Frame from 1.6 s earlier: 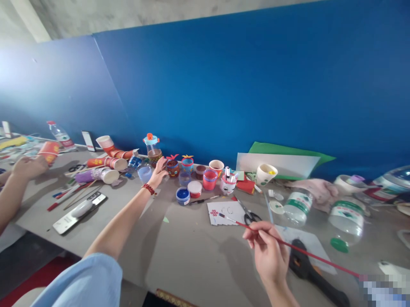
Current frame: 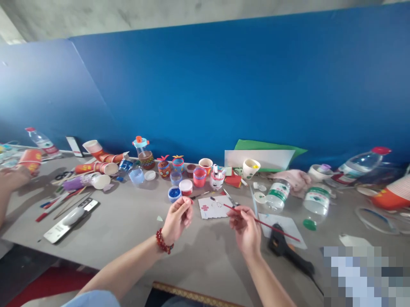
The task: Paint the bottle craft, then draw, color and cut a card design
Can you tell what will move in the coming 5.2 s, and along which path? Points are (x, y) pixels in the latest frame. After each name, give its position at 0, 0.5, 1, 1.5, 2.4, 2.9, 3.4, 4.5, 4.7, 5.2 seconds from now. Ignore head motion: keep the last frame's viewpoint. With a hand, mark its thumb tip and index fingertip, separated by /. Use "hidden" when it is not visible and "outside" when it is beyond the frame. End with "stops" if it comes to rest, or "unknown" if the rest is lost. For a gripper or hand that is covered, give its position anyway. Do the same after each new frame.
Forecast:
red paintbrush: (261, 223) (262, 218) (227, 141) (219, 154) stops
red painted plastic bottle section: (200, 177) (200, 177) (200, 177) (200, 177) (200, 177) (200, 177) (200, 177) (201, 199) (204, 206) (212, 217)
left hand: (191, 200)/(191, 205) (199, 212)/(195, 216) (201, 215)/(201, 222) (200, 213)/(201, 218) (201, 216)/(193, 228) (202, 223)/(201, 230) (197, 206)/(197, 210) (194, 181)/(196, 185) (199, 196)/(201, 201) (203, 217)/(214, 215)
right hand: (241, 210)/(238, 211) (241, 207)/(239, 209) (214, 149)/(215, 153) (221, 151)/(223, 151) (216, 218)/(217, 223) (215, 212)/(218, 223) (215, 213)/(218, 225) (226, 211)/(224, 206) (218, 218)/(220, 200) (207, 226)/(214, 205)

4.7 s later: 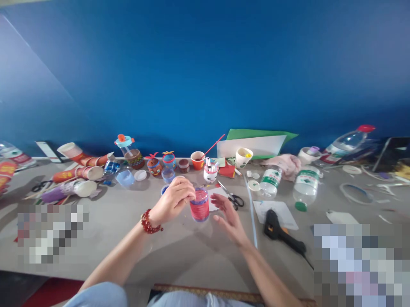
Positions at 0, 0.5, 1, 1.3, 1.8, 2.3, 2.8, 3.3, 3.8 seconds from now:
red painted plastic bottle section: (199, 205) (208, 213) (202, 215) (204, 215) (189, 201) (189, 199) (194, 194) stops
left hand: (193, 197)/(195, 201) (199, 217)/(209, 213) (200, 228)/(193, 194) (202, 226)/(197, 197) (192, 209)/(183, 188) (191, 207)/(181, 186) (195, 202)/(187, 184) stops
right hand: (214, 215)/(215, 196) (204, 224)/(210, 201) (199, 228)/(203, 203) (204, 230)/(204, 202) (219, 219)/(213, 205) (224, 213)/(222, 204) stops

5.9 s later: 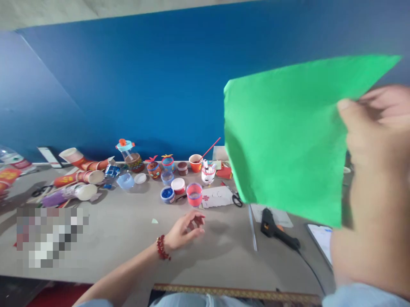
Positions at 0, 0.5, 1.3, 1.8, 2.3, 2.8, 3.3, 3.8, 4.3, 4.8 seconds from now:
green paper sheet: (264, 158) (246, 238) (227, 274) (231, 288) (220, 280) (210, 253) (211, 258) (214, 253) stops
black and white pen: hidden hidden (182, 198) (182, 198) (182, 198) (182, 198) (182, 198) (182, 198) (182, 198) (199, 189)
left hand: (202, 230)/(205, 219) (199, 203)/(199, 189) (189, 237)/(184, 217) outside/(224, 259) (207, 306)/(218, 256) (187, 298)/(210, 262) (220, 299)/(228, 251) (219, 298)/(227, 252) (219, 295)/(227, 250) (219, 293)/(227, 250)

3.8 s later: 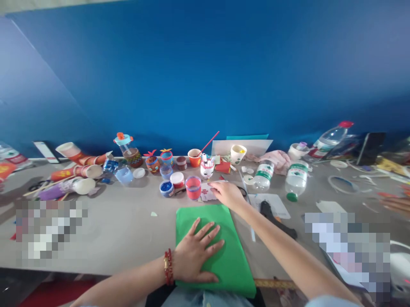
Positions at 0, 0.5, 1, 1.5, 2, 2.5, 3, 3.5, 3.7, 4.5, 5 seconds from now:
black and white pen: (181, 191) (181, 191) (198, 180) (231, 161) (219, 221) (229, 224) (231, 220) (229, 217) (221, 218) (214, 180) (207, 181)
left hand: (217, 284)/(226, 242) (217, 282)/(225, 239) (217, 280)/(225, 239) (219, 281)/(224, 238) (209, 232)/(208, 232) (212, 240)/(210, 242) (212, 234)/(210, 232) (212, 268)/(214, 224) stops

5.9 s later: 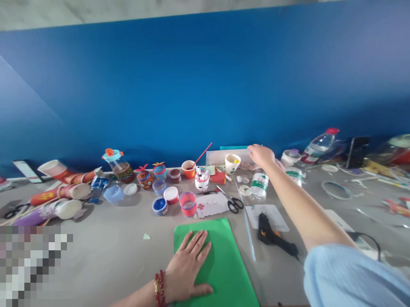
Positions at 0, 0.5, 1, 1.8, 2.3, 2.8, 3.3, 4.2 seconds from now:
long white card with pale blue ends: (235, 157) (236, 157) (245, 144) (189, 192) (166, 219) (184, 261) (182, 246) (206, 225)
left hand: (211, 294)/(213, 244) (211, 293)/(213, 244) (210, 293)/(213, 244) (196, 249)/(198, 236) (182, 238)/(193, 261) unknown
right hand: (251, 152)/(249, 150) (251, 150)/(250, 152) (271, 138)/(269, 139) (239, 207)/(241, 208) (224, 221)/(220, 217) (222, 218)/(227, 225) (220, 209)/(219, 217) (225, 238)/(222, 234)

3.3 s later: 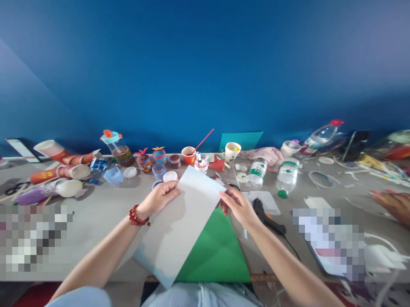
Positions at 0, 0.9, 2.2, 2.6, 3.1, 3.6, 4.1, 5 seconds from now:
long white card with pale blue ends: (181, 222) (204, 205) (199, 207) (193, 238) (204, 239) (208, 226) (217, 225) (209, 252)
left hand: (184, 192)/(179, 197) (184, 189)/(182, 191) (163, 222)/(165, 226) (148, 234)/(152, 227) (155, 229)/(155, 229) (162, 227)/(164, 225) (167, 223)/(169, 229) (165, 239)/(164, 236)
right hand: (219, 192)/(217, 199) (222, 217)/(219, 214) (243, 204)/(240, 198) (251, 216)/(249, 220) (255, 219)/(256, 225) (259, 223)/(256, 219) (271, 246)/(264, 230) (276, 240)/(275, 247)

